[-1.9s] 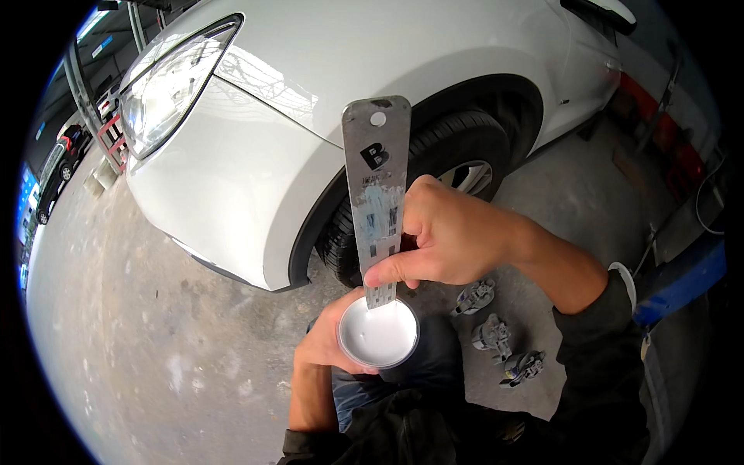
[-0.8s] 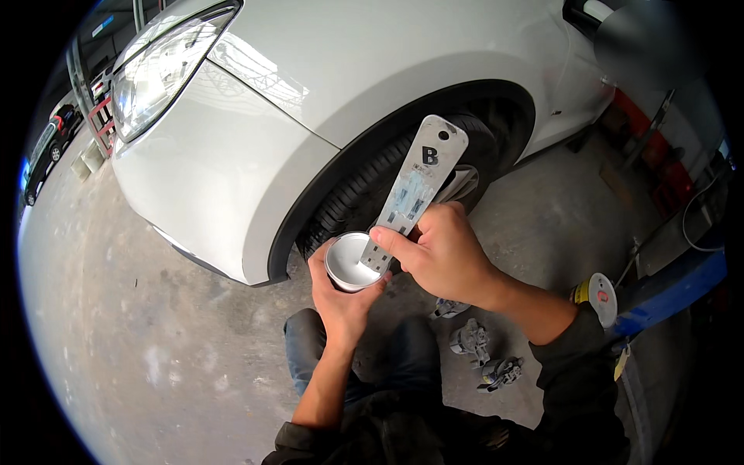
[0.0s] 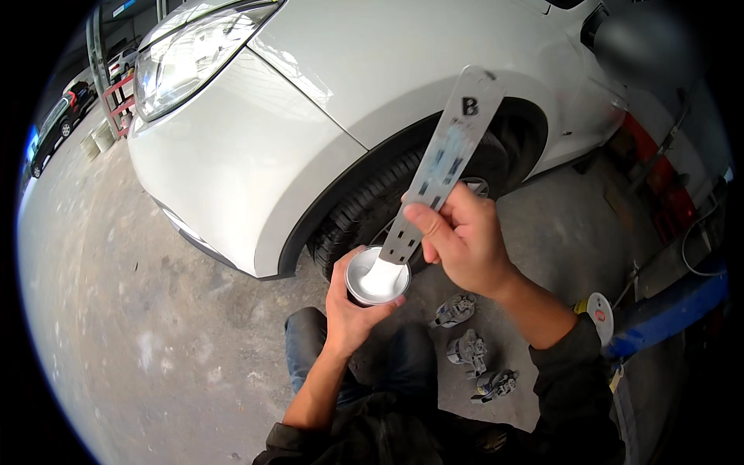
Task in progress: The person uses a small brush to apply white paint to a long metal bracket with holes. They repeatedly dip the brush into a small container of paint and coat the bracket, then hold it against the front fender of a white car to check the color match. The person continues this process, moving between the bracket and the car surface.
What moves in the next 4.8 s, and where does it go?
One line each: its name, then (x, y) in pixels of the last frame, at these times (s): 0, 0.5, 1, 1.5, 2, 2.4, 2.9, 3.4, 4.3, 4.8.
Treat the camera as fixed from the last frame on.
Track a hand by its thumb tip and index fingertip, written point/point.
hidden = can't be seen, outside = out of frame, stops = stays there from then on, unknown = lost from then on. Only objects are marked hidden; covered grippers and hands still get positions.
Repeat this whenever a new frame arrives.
slotted metal paint stirring stick: (425, 200) (440, 222) (438, 233) (431, 237) (421, 185) (434, 186) (453, 204) (447, 214) (459, 220) (480, 313)
cup of white paint: (378, 278) (386, 286) (380, 287) (373, 272) (371, 271) (379, 281) (387, 293) (391, 301) (389, 298) (395, 371)
left hand: (402, 300)/(365, 252) (410, 313)/(376, 258) (403, 313)/(369, 261) (403, 288)/(357, 252) (397, 286)/(350, 249) (401, 308)/(368, 252) (407, 326)/(384, 264) (408, 332)/(387, 266) (406, 333)/(391, 267) (370, 392)/(430, 329)
right hand: (409, 209)/(414, 210) (413, 256)/(409, 230) (426, 262)/(426, 257) (413, 259)/(404, 246) (410, 208)/(411, 200) (417, 211)/(423, 209) (430, 233)/(431, 224) (431, 235)/(433, 226) (443, 235)/(442, 228) (426, 396)/(407, 367)

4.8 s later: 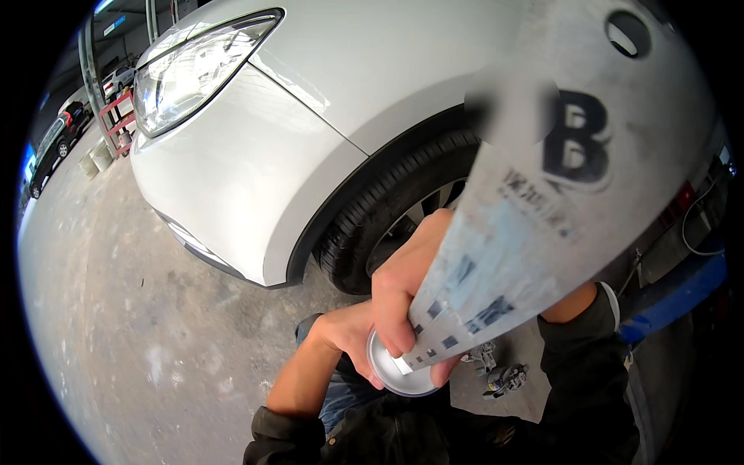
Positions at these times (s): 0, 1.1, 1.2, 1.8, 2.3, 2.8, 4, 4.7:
slotted metal paint stirring stick: (471, 296) (424, 206) (428, 203) (421, 198) (446, 186) (454, 192) (457, 205) (452, 222)
cup of white paint: (401, 365) (373, 309) (372, 305) (379, 271) (383, 282) (395, 275) (406, 280) (399, 287)
left hand: (379, 387)/(431, 323) (371, 356)/(386, 277) (375, 347)/(383, 271) (404, 294)/(370, 250) (407, 311)/(379, 256) (417, 305)/(390, 249) (424, 309)/(399, 254) (420, 317)/(394, 259)
right hand: (430, 379)/(410, 352) (393, 272)/(407, 245) (394, 266)/(410, 240) (391, 224)/(403, 226) (430, 190)/(435, 194) (433, 210)/(438, 211) (439, 219)/(440, 231) (420, 252)/(423, 252)

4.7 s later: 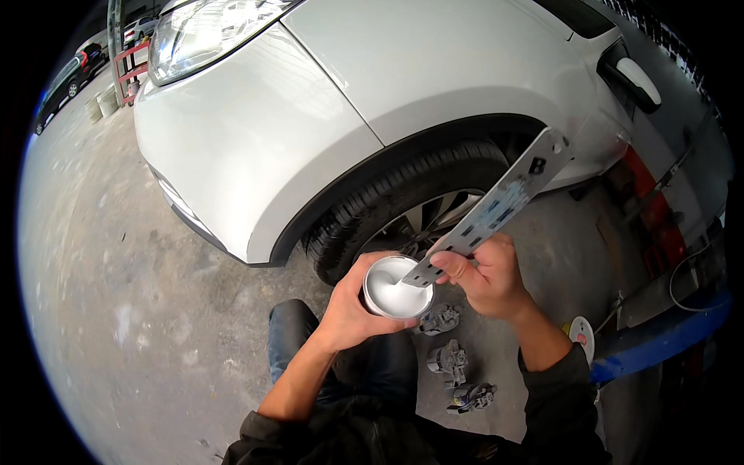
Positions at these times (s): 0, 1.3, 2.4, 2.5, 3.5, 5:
slotted metal paint stirring stick: (471, 232) (464, 204) (560, 190) (557, 195) (462, 214) (455, 194)
cup of white paint: (398, 288) (393, 289) (395, 286) (395, 287) (403, 285) (383, 258)
left hand: (414, 323)/(398, 258) (407, 327)/(396, 258) (406, 321)/(396, 257) (406, 323)/(397, 258) (413, 323)/(404, 254) (406, 290)/(379, 233)
right hand: (432, 257)/(434, 258) (442, 233)/(447, 239) (625, 161)/(605, 159) (607, 168)/(588, 166) (446, 234)/(445, 237) (433, 220)/(438, 227)

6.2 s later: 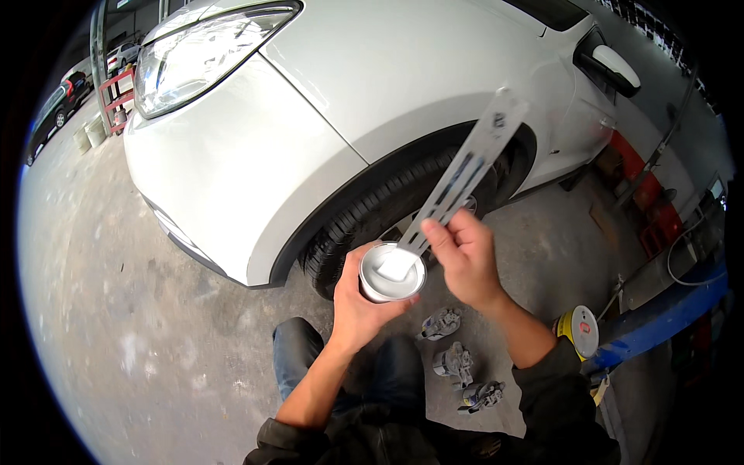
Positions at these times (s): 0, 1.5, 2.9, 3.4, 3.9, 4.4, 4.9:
slotted metal paint stirring stick: (444, 200) (420, 90) (392, 94) (374, 121) (414, 90) (414, 92) outside
cup of white paint: (391, 273) (358, 206) (338, 205) (343, 204) (359, 206) (357, 211) (393, 168)
left hand: (412, 298)/(376, 247) (379, 222)/(351, 186) (350, 209)/(335, 180) (366, 210)/(342, 179) (381, 218)/(347, 184) (382, 231)/(350, 191) (448, 220)/(376, 135)
right hand: (428, 221)/(425, 221) (432, 65)/(431, 86) (400, 71)/(395, 91) (370, 135)/(387, 151) (421, 66)/(423, 87) (427, 67)/(427, 88) outside/(467, 10)

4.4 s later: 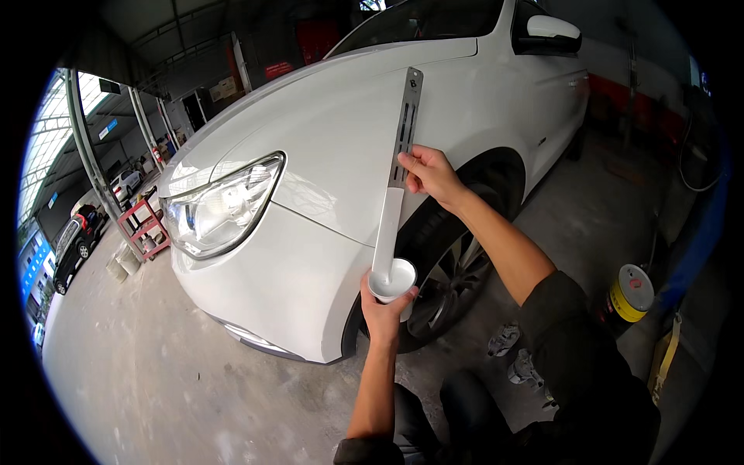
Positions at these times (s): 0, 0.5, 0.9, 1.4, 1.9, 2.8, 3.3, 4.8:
slotted metal paint stirring stick: (398, 180) (402, 110) hidden hidden hidden (43, 225) (65, 204) (175, 117)
cup of white paint: (393, 282) (395, 265) (74, 81) hidden hidden (40, 276) (70, 233) (175, 133)
left hand: (416, 291)/(382, 269) (435, 287)/(378, 243) unknown
right hand: (398, 156)/(405, 172) (387, 135)/(392, 146) unknown

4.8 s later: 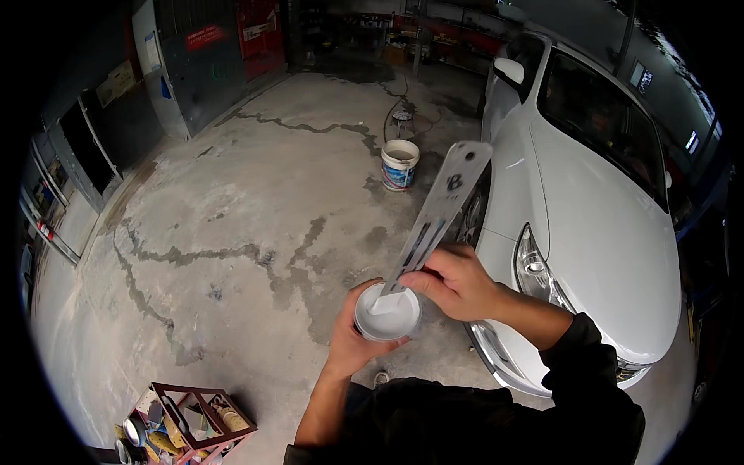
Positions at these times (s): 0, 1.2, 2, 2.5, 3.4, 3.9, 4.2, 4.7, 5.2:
slotted metal paint stirring stick: (418, 246) (468, 134) (493, 235) (496, 243) (509, 241) (509, 237) (511, 238) (493, 255) (505, 259)
cup of white paint: (387, 313) (440, 160) (465, 236) (475, 248) (475, 248) (475, 247) (475, 247) (473, 266) (472, 265)
left hand: (407, 346)/(380, 287) (428, 166)/(455, 158) (452, 240)/(477, 236) (468, 253)/(486, 247) (468, 253)/(486, 245) (469, 250)/(485, 243) (469, 251)/(485, 244) (465, 273)/(482, 263) (466, 272)/(483, 262)
right hand: (405, 287)/(408, 275) (452, 136)/(460, 137) (487, 230)/(489, 234) (498, 239)/(498, 245) (520, 237)/(516, 241) (521, 235)/(514, 243) (520, 235)/(515, 245) (491, 255)/(489, 264) (514, 255)/(510, 261)

